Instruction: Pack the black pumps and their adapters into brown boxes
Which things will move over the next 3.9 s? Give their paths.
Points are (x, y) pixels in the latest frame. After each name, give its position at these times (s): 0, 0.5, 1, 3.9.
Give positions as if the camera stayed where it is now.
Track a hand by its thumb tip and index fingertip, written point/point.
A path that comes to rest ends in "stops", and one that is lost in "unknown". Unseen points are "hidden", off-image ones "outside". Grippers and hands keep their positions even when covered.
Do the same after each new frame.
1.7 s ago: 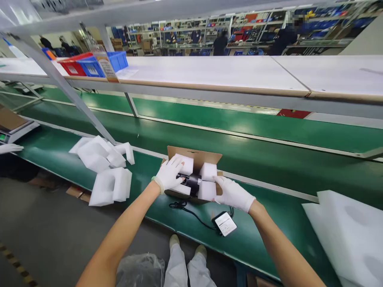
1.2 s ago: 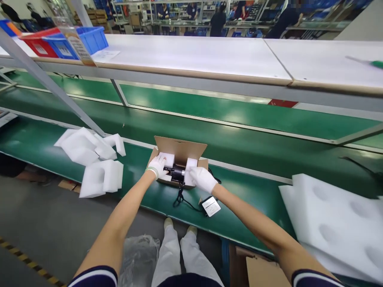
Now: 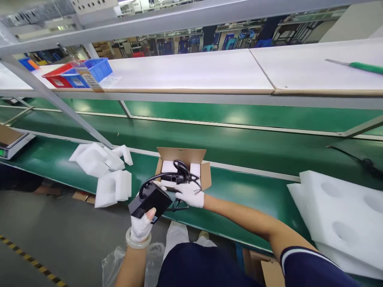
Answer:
brown cardboard box: (183, 171) (180, 168) (166, 164) (174, 162)
black power adapter with cord: (151, 203) (161, 174) (181, 196) (175, 170)
left hand: (149, 205)/(144, 185) (158, 171)/(160, 162) (176, 197)/(187, 185) (176, 161)/(174, 158)

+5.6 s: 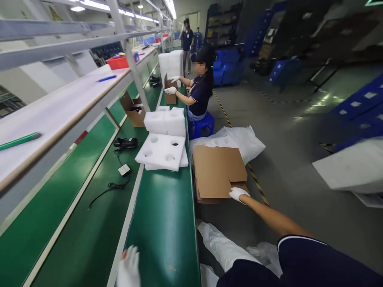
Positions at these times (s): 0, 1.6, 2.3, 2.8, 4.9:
brown cardboard box: (219, 171) (195, 269) outside outside outside
right hand: (228, 191)/(226, 189) (209, 218)/(174, 221) (155, 275)/(145, 246) unknown

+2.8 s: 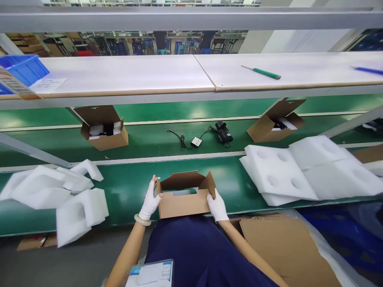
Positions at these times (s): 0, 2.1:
brown cardboard box: (184, 196) (148, 185)

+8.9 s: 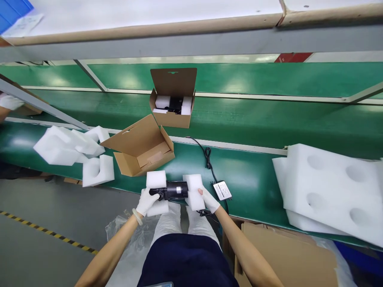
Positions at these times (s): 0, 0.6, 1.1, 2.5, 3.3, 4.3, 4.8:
black pump: (174, 191) (179, 185) (177, 183) (174, 189) (176, 188) (183, 190) (170, 183)
white notched foam pad: (157, 190) (167, 184) (164, 183) (164, 183) (164, 183) (164, 183) (149, 190)
white notched foam pad: (194, 191) (198, 190) (193, 181) (191, 175) (192, 175) (197, 179) (187, 176)
left hand: (157, 194)/(156, 188) (168, 193)/(161, 181) (159, 192)/(149, 181) (200, 185)/(198, 171) (199, 185)/(196, 171) (197, 191)/(192, 174) unknown
right hand: (198, 187)/(192, 184) (202, 181)/(195, 173) (211, 184)/(203, 182) (192, 194)/(191, 197) (202, 191)/(199, 187) (189, 193)/(187, 193) (192, 189)/(190, 177)

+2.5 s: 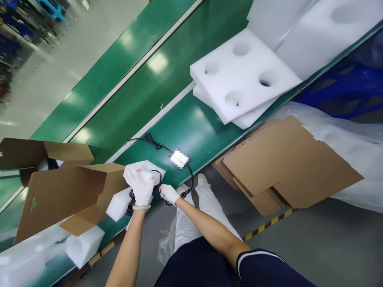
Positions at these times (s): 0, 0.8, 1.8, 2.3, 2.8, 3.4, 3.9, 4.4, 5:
black pump: (135, 199) (135, 197) (136, 196) (140, 193) (125, 198) (80, 192) (82, 181) (93, 170) (102, 170)
white notched foam pad: (120, 205) (120, 205) (120, 205) (115, 223) (110, 241) (40, 213) (38, 204) (41, 192) (42, 198)
white notched foam pad: (145, 172) (146, 172) (145, 174) (149, 174) (125, 171) (89, 167) (82, 162) (92, 154) (100, 154)
left hand: (151, 175)/(139, 167) (151, 176)/(139, 168) (143, 186)/(128, 177) unknown
right hand: (160, 184)/(160, 188) (164, 175)/(160, 174) (158, 186)/(159, 186) (156, 181)/(149, 173) unknown

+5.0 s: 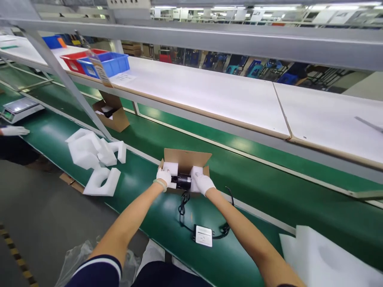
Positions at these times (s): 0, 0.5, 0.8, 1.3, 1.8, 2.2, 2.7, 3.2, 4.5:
brown cardboard box: (184, 171) (184, 171) (184, 171) (184, 171) (184, 171) (185, 178) (190, 204) (197, 237) (197, 234)
black power adapter with cord: (203, 236) (202, 232) (194, 250) (182, 252) (157, 188) (165, 190) (186, 239) (180, 244) (189, 250)
white notched foam pad: (171, 171) (169, 178) (171, 188) stops
left hand: (171, 176)/(171, 169) (164, 188)/(166, 178) (195, 270)/(204, 234) outside/(195, 240) (153, 198)/(158, 175) (158, 188)/(162, 175) (180, 229)/(188, 220) (178, 248)/(181, 235) (195, 268)/(199, 248)
right hand: (199, 179)/(195, 176) (213, 251)/(204, 227) (200, 245)/(201, 243) (190, 212)/(183, 200) (185, 181)/(184, 176) (181, 188)/(179, 187) unknown

